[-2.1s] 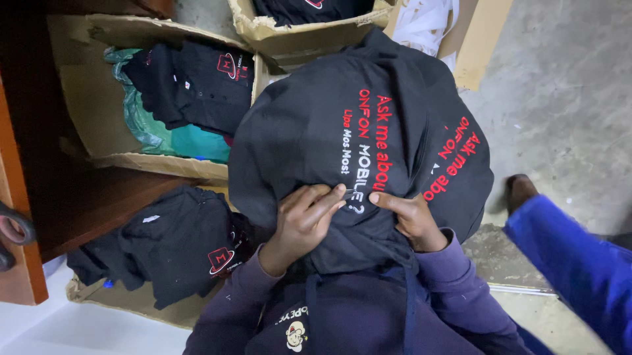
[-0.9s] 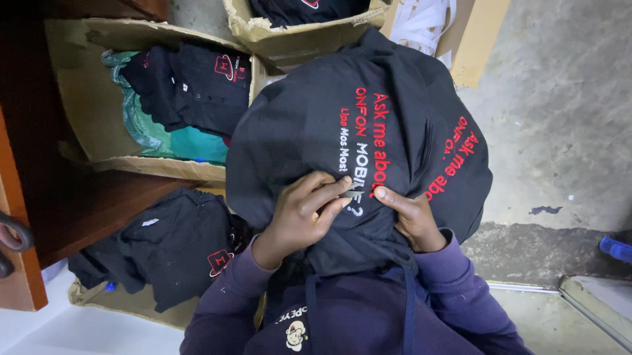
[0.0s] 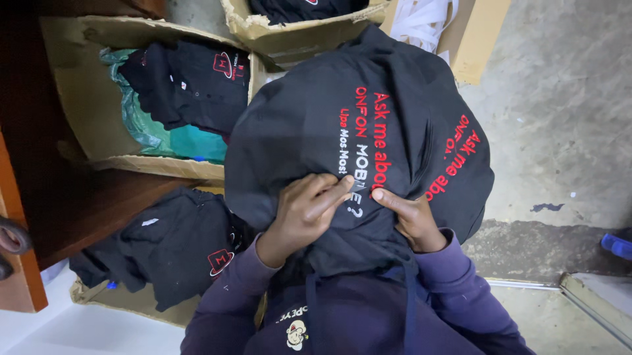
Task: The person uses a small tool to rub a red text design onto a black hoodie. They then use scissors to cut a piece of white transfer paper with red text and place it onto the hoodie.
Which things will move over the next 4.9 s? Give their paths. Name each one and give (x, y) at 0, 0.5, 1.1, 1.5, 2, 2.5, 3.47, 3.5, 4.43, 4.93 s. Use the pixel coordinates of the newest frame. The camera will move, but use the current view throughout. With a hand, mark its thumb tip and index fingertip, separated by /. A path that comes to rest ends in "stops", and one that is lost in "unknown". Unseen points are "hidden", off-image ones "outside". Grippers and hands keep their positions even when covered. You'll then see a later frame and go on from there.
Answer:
black shirt with red and white lettering: (333, 158) (334, 157) (334, 158) (334, 158) (336, 159) (334, 160) (352, 144) (352, 138) (334, 172) (329, 160)
small metal thread snips: (354, 185) (349, 187) (348, 190) (350, 185) (351, 182) (351, 183) (321, 173) (286, 161) hidden hidden
purple lighter: hidden hidden hidden hidden hidden hidden outside outside (178, 175) (318, 174)
left hand: (347, 198)/(354, 189) (346, 202)/(348, 187) (343, 200)/(347, 190) (343, 197)/(348, 189) (347, 195)/(350, 180) (349, 196)/(351, 183) (314, 197)/(321, 164) (290, 186)/(296, 152) unknown
right hand: (370, 197)/(378, 172) (375, 198)/(377, 176) (375, 200)/(376, 180) (377, 208)/(377, 187) (370, 205)/(378, 180) (369, 206)/(376, 180) (413, 174)/(399, 155) (412, 163)/(403, 154) (372, 224)/(380, 196) (380, 202)/(379, 187)

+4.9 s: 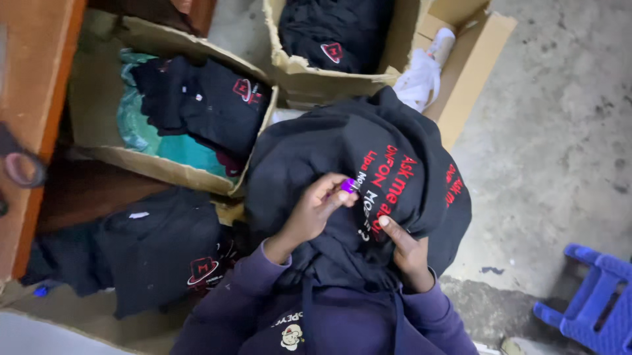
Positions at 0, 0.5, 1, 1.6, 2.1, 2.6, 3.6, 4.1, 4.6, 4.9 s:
black shirt with red and white lettering: (348, 182) (341, 183) (343, 183) (342, 182) (346, 180) (346, 181) (357, 183) (360, 187) (351, 190) (350, 185)
purple lighter: (348, 187) (343, 200) (350, 187) (352, 186) (350, 171) (357, 172) outside outside hidden hidden
left hand: (348, 198)/(355, 189) (344, 190)/(350, 209) (352, 188)/(357, 209) (356, 186)/(355, 208) (376, 199)/(366, 182) (382, 212)/(366, 181) outside outside (9, 144)/(28, 136) (353, 212)/(362, 198)
right hand: (385, 224)/(387, 211) (377, 231)/(375, 221) (378, 230)/(378, 219) (380, 228)/(380, 216) (395, 238)/(397, 216) (392, 230)/(395, 202) (399, 214)/(397, 192) (399, 212)/(394, 189) (399, 218)/(386, 207) (385, 223)/(387, 197)

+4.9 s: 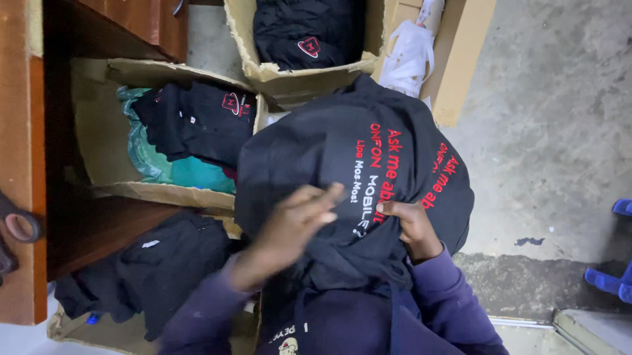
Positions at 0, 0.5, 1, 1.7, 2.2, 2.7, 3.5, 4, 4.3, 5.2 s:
small metal thread snips: (338, 200) (351, 188) (351, 189) (353, 189) (353, 191) (349, 185) (370, 202) (369, 201) (370, 198) (368, 192)
left hand: (328, 216)/(335, 200) (351, 202)/(352, 180) (350, 200)/(354, 181) (351, 200)/(355, 179) (351, 201)/(356, 182) (349, 197)/(351, 179) (365, 213)/(367, 204) (367, 211)/(369, 197) (366, 208)/(369, 198) (369, 203)/(370, 187)
right hand: (380, 215)/(378, 188) (392, 224)/(381, 194) (393, 222)/(380, 185) (396, 219)/(381, 184) (394, 220)/(381, 185) (394, 222)/(384, 190) (386, 202)/(387, 188) (384, 196)/(389, 179) stops

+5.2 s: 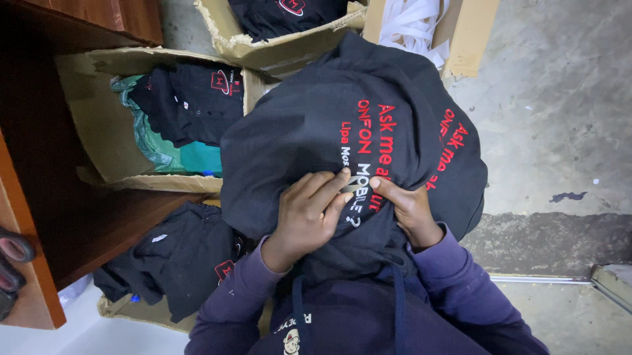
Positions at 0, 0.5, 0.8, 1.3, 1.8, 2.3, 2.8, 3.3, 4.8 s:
small metal thread snips: (351, 185) (352, 182) (352, 183) (348, 179) (364, 168) (362, 173) (362, 171) (367, 166) (363, 166)
left hand: (352, 198)/(352, 179) (348, 192)/(352, 180) (350, 195)/(352, 179) (348, 192)/(349, 177) (361, 182)/(362, 163) (358, 185)/(363, 170) (353, 182)/(360, 172) (359, 180)/(364, 164) (362, 181)/(363, 163)
right hand: (374, 183)/(381, 162) (373, 183)/(379, 162) (374, 183)/(380, 163) (372, 183)/(378, 163) (393, 167)/(396, 150) (395, 165)/(399, 147) (394, 168)/(398, 149) (389, 173)/(396, 149) (391, 175)/(397, 149)

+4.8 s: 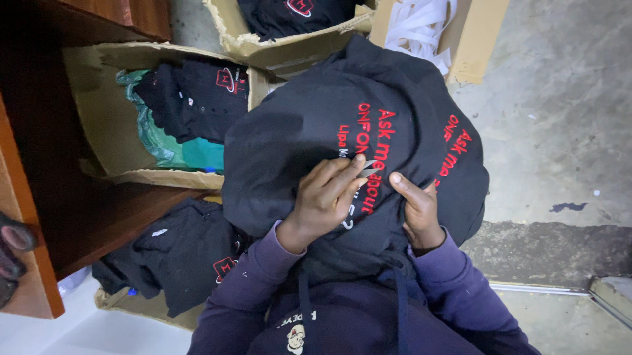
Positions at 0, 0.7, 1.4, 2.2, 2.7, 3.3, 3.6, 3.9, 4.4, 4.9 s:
black shirt with red and white lettering: (331, 161) (328, 161) (332, 165) (332, 165) (335, 162) (337, 170) (338, 171) (339, 163) (346, 156) (358, 156)
small metal thread snips: (366, 169) (363, 166) (363, 167) (361, 164) (350, 164) (359, 204) (334, 189) (305, 172) stops
left hand: (364, 183)/(366, 165) (360, 179)/(362, 163) (361, 181)/(362, 163) (355, 178)/(358, 163) (347, 179)/(349, 162) (382, 222)/(389, 205) (342, 235)/(363, 232) (313, 191)/(327, 191) (365, 300)/(386, 306) (296, 191)/(308, 166)
right hand: (394, 179)/(400, 153) (392, 185)/(397, 157) (394, 199)/(392, 169) (390, 202)/(388, 175) (408, 200)/(402, 172) (413, 178)/(390, 164) (388, 210)/(383, 194) (422, 165)/(398, 155) (408, 207)/(406, 183) (434, 239)/(442, 221)

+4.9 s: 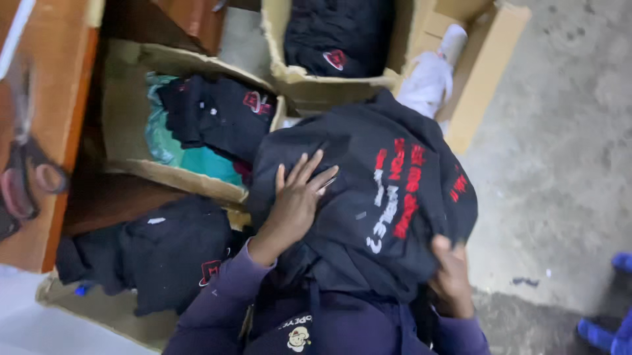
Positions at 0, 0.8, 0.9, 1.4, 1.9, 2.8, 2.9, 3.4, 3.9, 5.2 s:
black shirt with red and white lettering: (355, 192) (353, 208) (353, 208) (353, 208) hidden hidden hidden hidden hidden hidden
small metal thread snips: (326, 183) (322, 136) (322, 129) (319, 94) (322, 161) (330, 304) hidden hidden hidden (361, 222)
black shirt with red logo and lettering: (336, 41) (348, 37) (343, 40) (395, 22) (370, 185) (352, 186) (362, 185) (368, 203) (373, 196) (366, 194)
left hand: (318, 195)/(332, 176) (341, 83)/(338, 79) (339, 68)/(340, 65) (339, 91)/(347, 102) (359, 206)/(353, 172) (341, 305)/(337, 301) (334, 255)/(335, 235) (372, 328)/(359, 321) (357, 229)/(360, 219) (354, 233)/(367, 219)
right hand: (425, 261)/(432, 248) (356, 185)/(364, 150) (357, 182)/(364, 148) (432, 155)/(406, 145) (447, 177)/(430, 157) (454, 195)/(459, 193) (471, 211)/(466, 211) (413, 236)/(391, 228) (409, 232)/(404, 217) (412, 236)/(396, 225)

